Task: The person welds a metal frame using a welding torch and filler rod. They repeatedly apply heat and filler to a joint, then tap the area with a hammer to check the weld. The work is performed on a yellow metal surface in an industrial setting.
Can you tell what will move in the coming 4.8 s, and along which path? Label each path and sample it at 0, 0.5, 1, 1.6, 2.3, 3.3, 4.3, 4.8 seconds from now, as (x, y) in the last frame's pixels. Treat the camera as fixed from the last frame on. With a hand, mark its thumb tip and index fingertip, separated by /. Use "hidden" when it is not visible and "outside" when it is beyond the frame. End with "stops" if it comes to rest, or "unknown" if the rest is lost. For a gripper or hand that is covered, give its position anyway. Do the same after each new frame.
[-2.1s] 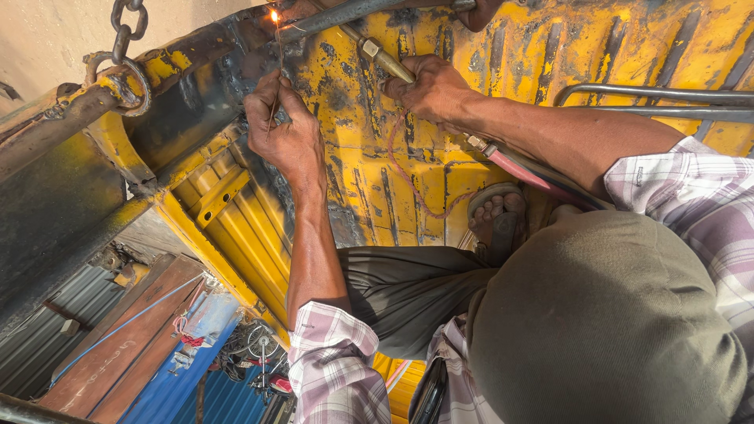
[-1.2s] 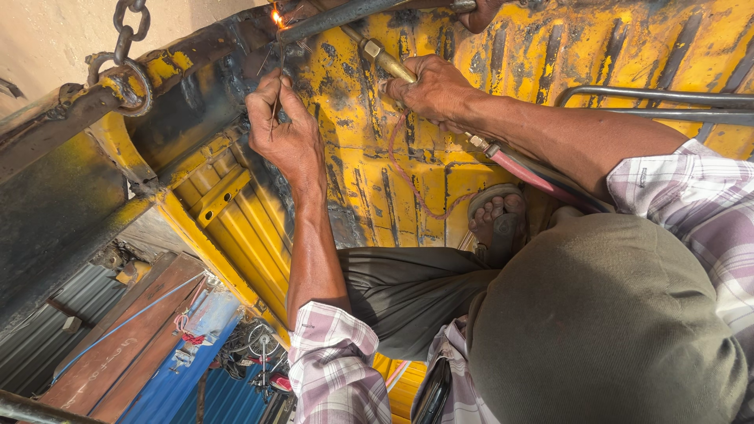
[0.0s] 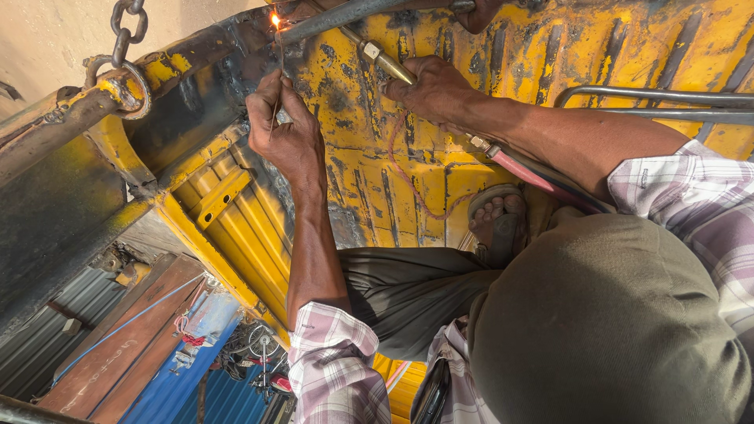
thin metal filler rod: (282, 75) (283, 75) (281, 75) (281, 77) (281, 77) (280, 77) (273, 94) (266, 76)
left hand: (283, 84)/(285, 93) (284, 83)/(282, 84) (284, 83)/(282, 83) (284, 84)/(281, 81) (285, 82)/(284, 87) (285, 83)/(282, 84) (277, 76)/(275, 74) (270, 70)/(267, 70)
right hand: (383, 87)/(395, 93) (385, 88)/(395, 94) (387, 88)/(394, 91) (384, 89)/(394, 92) (385, 91)/(398, 99) (385, 91)/(396, 100) (385, 83)/(388, 78) (388, 78)/(388, 70)

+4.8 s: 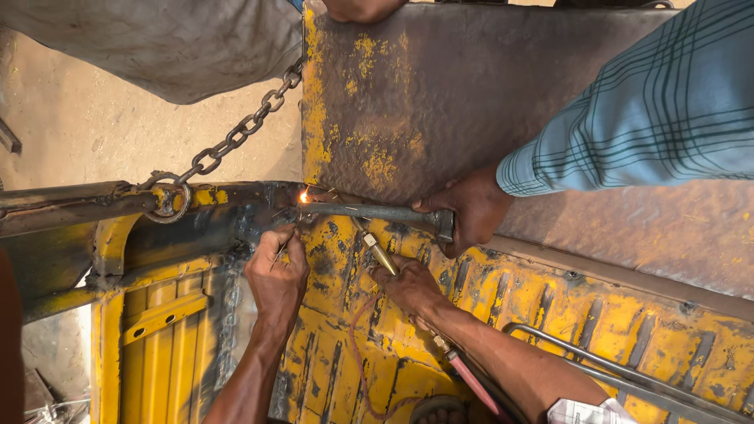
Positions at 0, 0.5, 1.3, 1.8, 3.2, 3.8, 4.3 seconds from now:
brass gas welding torch: (377, 250) (378, 258) (383, 259) (382, 260) (383, 267) (374, 276) (375, 271)
thin metal filler rod: (289, 236) (296, 241) (305, 244) (306, 244) (304, 229) (297, 216) (296, 218)
left hand: (294, 233)/(292, 232) (302, 241)/(299, 237) (310, 242)/(307, 250) (310, 242)/(309, 249) (300, 237)/(294, 240) (290, 227)/(290, 218) (292, 227)/(291, 219)
right hand: (371, 270)/(372, 265) (373, 278)/(379, 273) (376, 277)/(380, 282) (377, 278)/(380, 282) (378, 282)/(376, 295) (372, 287)/(361, 307) (369, 285)/(364, 304)

